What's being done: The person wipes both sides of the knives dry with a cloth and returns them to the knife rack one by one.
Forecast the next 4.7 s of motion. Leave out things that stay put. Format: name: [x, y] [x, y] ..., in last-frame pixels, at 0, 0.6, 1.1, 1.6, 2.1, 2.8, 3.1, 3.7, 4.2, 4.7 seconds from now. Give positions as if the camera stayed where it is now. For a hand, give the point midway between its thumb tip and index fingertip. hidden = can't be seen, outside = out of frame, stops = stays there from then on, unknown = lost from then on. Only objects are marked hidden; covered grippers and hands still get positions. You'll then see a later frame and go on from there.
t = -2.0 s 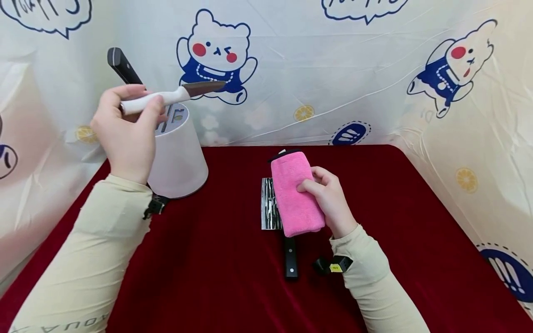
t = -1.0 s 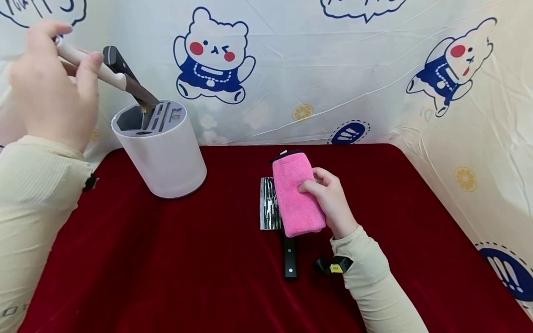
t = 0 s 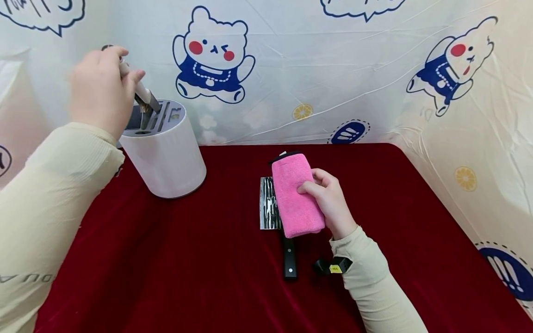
small white-handled knife: [143, 93] [152, 100] [152, 96] [155, 99] [150, 92] stops
pink cloth with black trim: [297, 194] [297, 194] [298, 193] [306, 188] [310, 185] [318, 185] [321, 185] stops
left hand: [123, 57] [132, 71] [133, 73] [142, 67] [200, 105] [259, 188] [275, 215] [288, 249] [284, 265] [275, 260]
right hand: [291, 182] [291, 182] [293, 181] [302, 176] [307, 173] [314, 174] [316, 175] stops

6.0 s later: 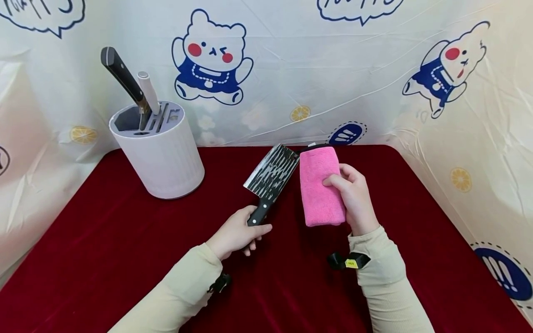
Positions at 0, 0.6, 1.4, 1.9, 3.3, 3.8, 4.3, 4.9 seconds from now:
black-handled cleaver with striped blade: [270, 179] [275, 160] [281, 157] [283, 159] [284, 162] [283, 164] [281, 164] [278, 166]
pink cloth with black trim: [321, 185] [326, 175] [336, 147] [333, 141] [317, 136] [312, 141] [308, 145] [303, 149]
left hand: [260, 223] [257, 216] [250, 209] [247, 212] stops
right hand: [317, 175] [326, 165] [335, 142] [331, 138] [314, 146] [309, 151] [306, 154] [300, 158]

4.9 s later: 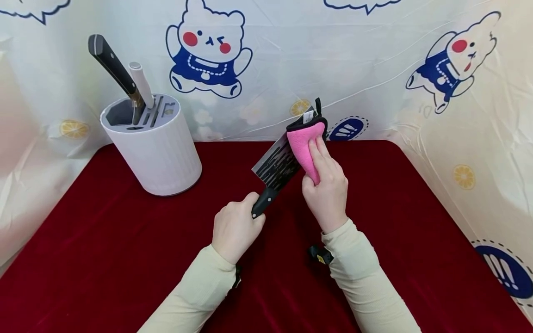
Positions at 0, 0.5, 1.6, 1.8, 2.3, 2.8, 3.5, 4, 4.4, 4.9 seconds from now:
black-handled cleaver with striped blade: [279, 164] [279, 164] [268, 167] [266, 168] [295, 134] [291, 136] [283, 142] [279, 145] stops
pink cloth with black trim: [305, 145] [304, 146] [284, 156] [280, 158] [274, 163] [266, 168] [252, 180] [247, 187] stops
right hand: [302, 155] [302, 155] [285, 165] [282, 167] [276, 172] [268, 177] [254, 188] [250, 193] stops

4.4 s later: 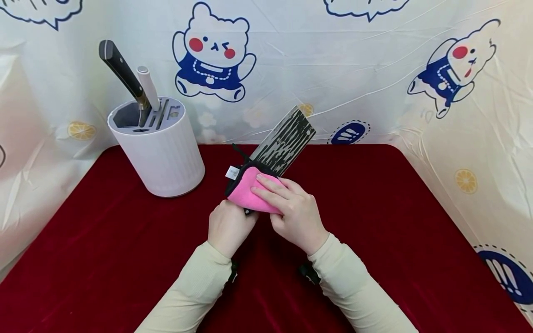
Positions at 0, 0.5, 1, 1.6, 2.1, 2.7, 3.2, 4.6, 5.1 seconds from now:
black-handled cleaver with striped blade: [281, 149] [279, 146] [280, 147] [280, 147] [281, 146] [284, 144] [287, 143] [293, 140] [298, 135]
pink cloth with black trim: [250, 190] [248, 188] [250, 187] [251, 186] [253, 184] [256, 182] [259, 178] [266, 168] [273, 159]
right hand: [253, 196] [251, 195] [253, 193] [254, 190] [256, 189] [258, 185] [261, 179] [265, 173] [274, 163]

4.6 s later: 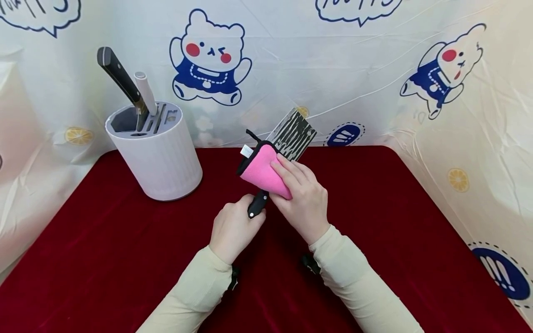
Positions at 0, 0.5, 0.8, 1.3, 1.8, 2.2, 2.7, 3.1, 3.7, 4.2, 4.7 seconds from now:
black-handled cleaver with striped blade: [289, 142] [294, 136] [296, 134] [268, 172] [271, 167] [273, 164] [276, 163] [279, 162] [280, 163] stops
pink cloth with black trim: [263, 169] [270, 161] [273, 157] [278, 151] [282, 143] [285, 138] [291, 132] [301, 130] [306, 133] [323, 137] [333, 141]
right hand: [263, 174] [271, 164] [274, 160] [280, 154] [283, 146] [287, 142] [293, 136] [302, 133] [303, 137] [319, 134] [332, 132]

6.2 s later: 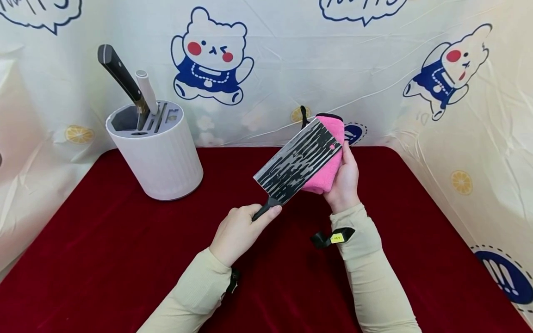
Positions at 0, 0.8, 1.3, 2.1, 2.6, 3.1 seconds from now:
pink cloth with black trim: [326, 169] [314, 183] [310, 187] [301, 192] [301, 193] [298, 196]
right hand: [328, 133] [319, 141] [316, 144] [305, 153] [301, 157] [297, 164]

